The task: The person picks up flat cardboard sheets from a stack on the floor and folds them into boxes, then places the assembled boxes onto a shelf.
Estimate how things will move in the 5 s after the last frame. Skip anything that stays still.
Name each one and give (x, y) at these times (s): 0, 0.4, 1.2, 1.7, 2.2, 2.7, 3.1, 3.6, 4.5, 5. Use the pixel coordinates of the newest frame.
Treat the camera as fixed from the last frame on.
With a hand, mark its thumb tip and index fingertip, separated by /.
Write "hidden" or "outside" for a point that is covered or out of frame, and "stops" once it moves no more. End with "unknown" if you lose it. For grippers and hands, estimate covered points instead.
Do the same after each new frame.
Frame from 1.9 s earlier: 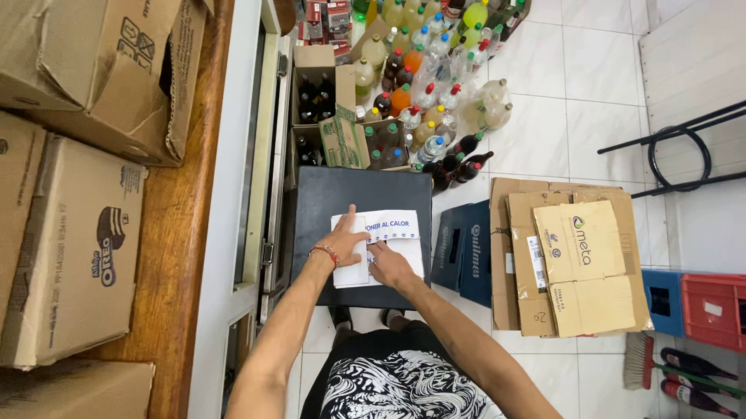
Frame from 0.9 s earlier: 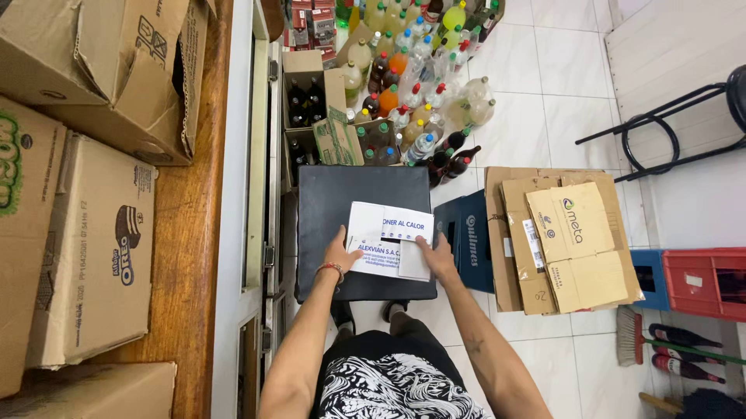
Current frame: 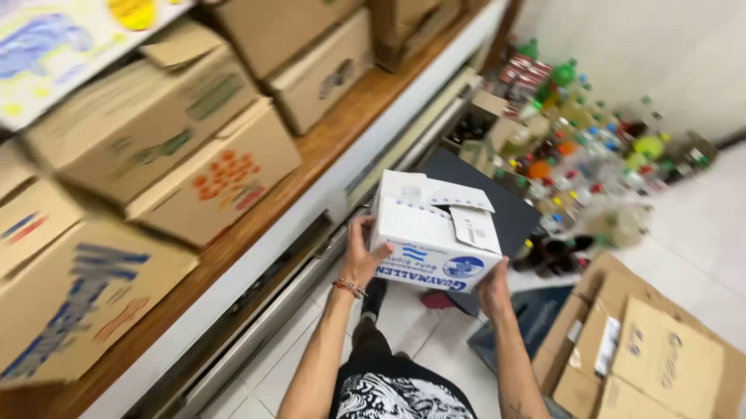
white Guaymallen cardboard box: (435, 230) (258, 280) outside outside hidden hidden hidden hidden hidden hidden
tan Meta cardboard box: (664, 367) (664, 367) (664, 367) (664, 367) (664, 367) (667, 395) outside (586, 312) (497, 203) (489, 212)
left hand: (396, 246)/(375, 220) (222, 371)/(180, 321) outside (30, 309)/outside (375, 333)/(381, 305) (412, 338)/(410, 336) (432, 332)/(430, 335) (516, 240)/(490, 223) (442, 210)/(435, 199) (448, 239)/(432, 196)
right hand: (508, 253)/(475, 241) (366, 255)/(336, 231) (8, 168)/(15, 118) (131, 241)/(128, 213) (466, 336)/(465, 331) (605, 414)/outside outside (561, 389)/(565, 386) (562, 225)/(559, 247) (511, 241)/(508, 230)

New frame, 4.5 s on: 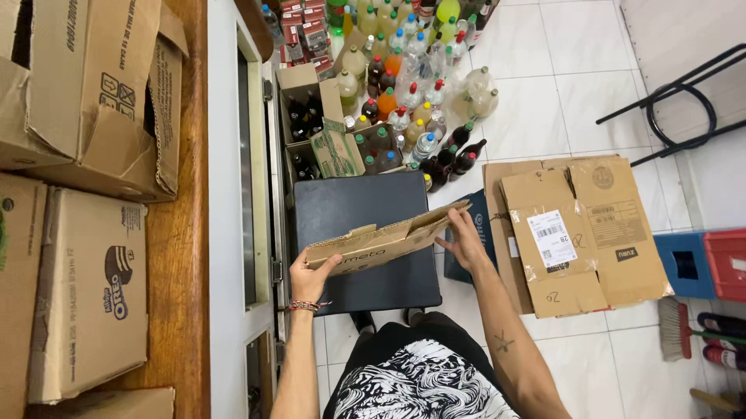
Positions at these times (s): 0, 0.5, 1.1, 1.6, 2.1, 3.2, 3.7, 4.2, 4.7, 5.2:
tan Meta cardboard box: (385, 241) (385, 244) (370, 253) (372, 255) (367, 254) (381, 255) (381, 256) (373, 250) (369, 240) (380, 255)
left hand: (344, 258)/(329, 250) (371, 277)/(325, 246) (359, 275)/(341, 273) (382, 276)/(359, 242) (384, 256)/(363, 222) (363, 258)/(361, 245) (361, 241)/(351, 233) (343, 238)/(337, 227) (357, 261)/(325, 241) (370, 292)/(337, 253)
right hand: (446, 201)/(455, 205) (418, 230)/(407, 213) (379, 273)/(377, 229) (384, 271)/(376, 245) (386, 269)/(393, 244) (368, 271)/(374, 255) (376, 286)/(393, 280) (398, 241)/(402, 231) (423, 214)/(409, 222) (407, 234)/(412, 249)

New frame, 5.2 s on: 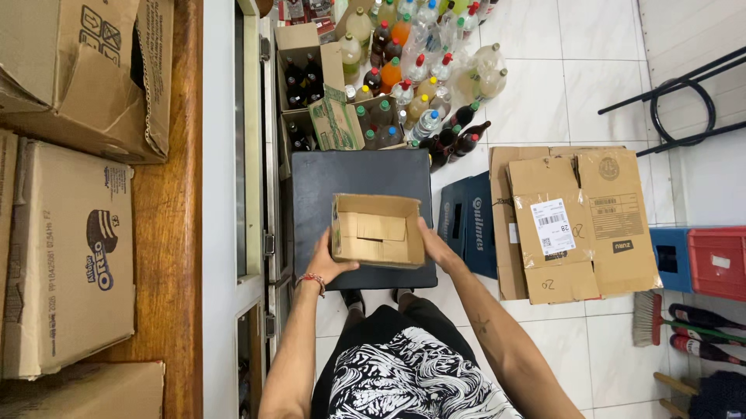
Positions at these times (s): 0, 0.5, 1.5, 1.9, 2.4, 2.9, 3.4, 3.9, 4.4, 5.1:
tan Meta cardboard box: (377, 230) (380, 238) (370, 237) (367, 232) (383, 227) (390, 232) (388, 233) (378, 205) (374, 230) outside
left hand: (362, 267)/(329, 226) (359, 271)/(337, 237) (384, 244)/(365, 208) (381, 214)/(358, 204) (365, 231)/(368, 222) (368, 239)/(356, 231) (358, 223)/(350, 208) (319, 209)/(327, 221) (319, 240)/(312, 233) outside
right hand: (404, 211)/(406, 227) (425, 223)/(409, 211) (383, 263)/(397, 233) (400, 259)/(404, 238) (386, 251)/(382, 230) (380, 248)/(387, 247) (391, 248)/(383, 234) (437, 187)/(425, 197) (424, 212)/(422, 202) (337, 353)/(320, 324)

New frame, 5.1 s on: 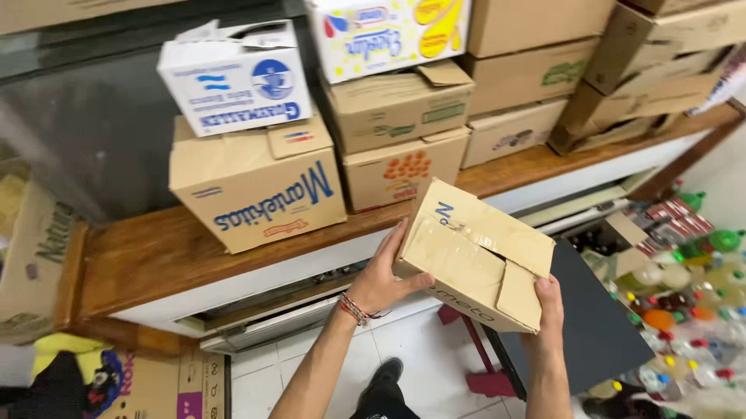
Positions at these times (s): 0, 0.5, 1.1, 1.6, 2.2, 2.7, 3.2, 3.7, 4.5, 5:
tan Meta cardboard box: (476, 254) (266, 91) outside outside hidden hidden hidden hidden hidden hidden
brown Zuru cardboard box with shipping label: outside outside outside outside outside outside outside outside (589, 317) (611, 312)
left hand: (432, 279)/(405, 219) (203, 115)/(189, 84) (191, 30)/(178, 11) (215, 131)/(178, 94) (464, 378)/(468, 378) outside outside (571, 400)/(565, 392) (531, 303)/(518, 274) (535, 267)/(523, 277)
right hand: (541, 283)/(533, 274) (362, 113)/(366, 86) outside (351, 111)/(353, 103) (519, 380)/(509, 374) outside outside outside (604, 358)/(602, 373) (634, 343)/(642, 350)

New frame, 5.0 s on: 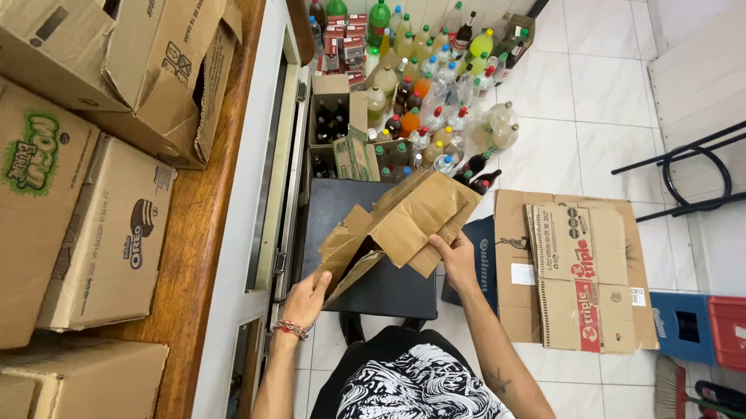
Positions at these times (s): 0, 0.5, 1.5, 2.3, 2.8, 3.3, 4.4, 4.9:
brown Zuru cardboard box with shipping label: (399, 233) (403, 230) (391, 243) (383, 248) (371, 245) (384, 244) (386, 249) (392, 248)
left hand: (328, 271)/(332, 276) (345, 274)/(353, 266) (331, 245)/(327, 230) (376, 246)/(354, 206) (378, 217)/(378, 197) (374, 205)/(382, 207) (377, 247)/(368, 233) (387, 243)/(397, 215)
right hand: (429, 233)/(435, 224) (439, 211)/(444, 209) (443, 248)/(473, 189) (410, 251)/(432, 203) (420, 256)/(418, 222) (391, 260)/(393, 234) (389, 266)/(384, 256) (398, 280)/(397, 272)

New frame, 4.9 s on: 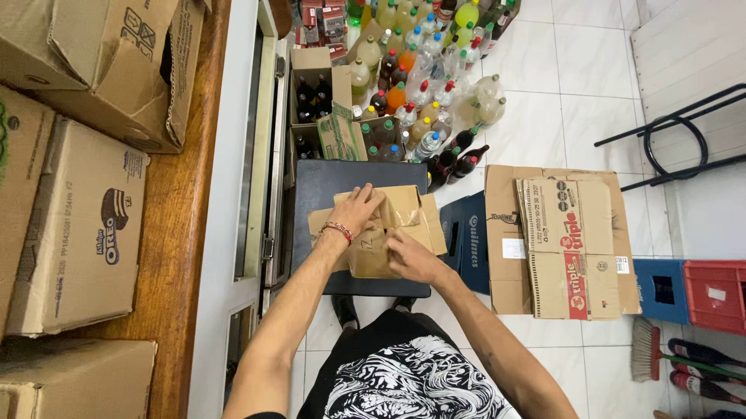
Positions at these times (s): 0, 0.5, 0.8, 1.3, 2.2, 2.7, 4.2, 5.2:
brown Zuru cardboard box with shipping label: (380, 230) (386, 231) (385, 189) (377, 221) (377, 235) (371, 233) (370, 244) (366, 236)
left hand: (375, 226)/(384, 196) (341, 208)/(342, 218) (285, 178)/(332, 196) (356, 274)/(339, 244) (365, 270)/(345, 227) (387, 229)/(383, 205) (354, 267)/(355, 240) (345, 250)/(364, 217)
right hand: (388, 263)/(387, 255) (427, 201)/(420, 217) (462, 185)/(432, 191) (419, 216)/(417, 216) (395, 219)/(394, 217) (404, 241)/(406, 216) (365, 262)/(351, 248) (365, 277)/(356, 253)

